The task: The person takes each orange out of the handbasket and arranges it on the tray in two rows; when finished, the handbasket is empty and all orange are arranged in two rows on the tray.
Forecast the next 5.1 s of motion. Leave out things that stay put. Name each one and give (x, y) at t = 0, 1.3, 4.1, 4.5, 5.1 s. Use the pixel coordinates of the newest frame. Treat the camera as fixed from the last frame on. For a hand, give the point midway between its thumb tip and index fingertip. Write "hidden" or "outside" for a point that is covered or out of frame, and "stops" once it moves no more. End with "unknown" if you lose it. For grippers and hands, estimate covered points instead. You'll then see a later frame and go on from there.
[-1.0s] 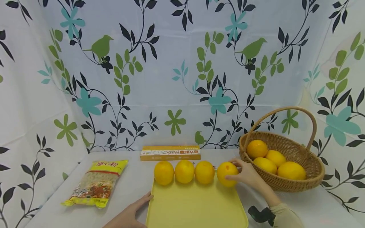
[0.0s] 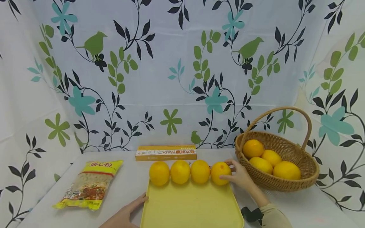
orange: (287, 171) (287, 171) (285, 168) (284, 165) (281, 156)
right hand: (218, 168) (218, 168) (279, 168) (280, 158) (277, 147)

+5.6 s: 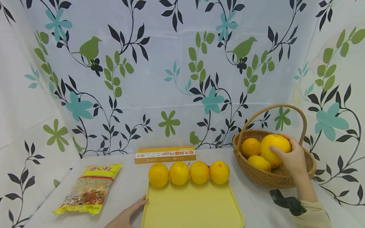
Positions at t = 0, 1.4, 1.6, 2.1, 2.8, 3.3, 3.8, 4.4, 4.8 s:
orange: (275, 149) (191, 171) (178, 187) (164, 207) (156, 219) stops
right hand: (272, 138) (183, 168) (170, 179) (156, 200) (152, 215) (149, 216) (153, 214) (165, 190) (195, 154)

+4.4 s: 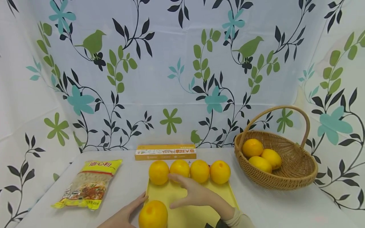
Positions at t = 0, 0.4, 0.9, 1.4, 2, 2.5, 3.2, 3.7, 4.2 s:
orange: (253, 148) (253, 148) (253, 148) (253, 148) (253, 148) (251, 151) (255, 141) (261, 142) (260, 148)
right hand: (166, 188) (198, 153) (252, 126) (263, 115) (249, 138) (249, 148) (249, 135) (257, 134) (255, 141)

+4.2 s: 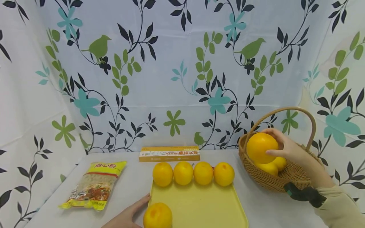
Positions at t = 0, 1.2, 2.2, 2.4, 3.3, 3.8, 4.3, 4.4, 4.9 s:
orange: (262, 148) (196, 200) (187, 217) stops
right hand: (259, 142) (195, 194) (184, 213) stops

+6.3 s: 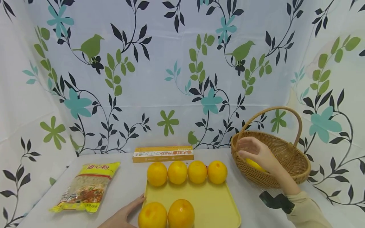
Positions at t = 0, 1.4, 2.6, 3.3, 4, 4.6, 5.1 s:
orange: (256, 165) (254, 159) (238, 166) (212, 207) (206, 211) stops
right hand: (236, 146) (252, 158) (235, 165) (210, 203) (204, 206) (208, 198) (228, 162)

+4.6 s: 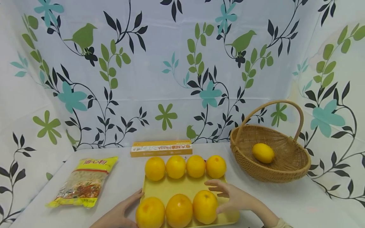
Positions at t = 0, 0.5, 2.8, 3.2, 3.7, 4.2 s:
orange: (263, 153) (263, 153) hidden (262, 147) (261, 137) (264, 139)
right hand: (207, 193) (227, 156) unknown

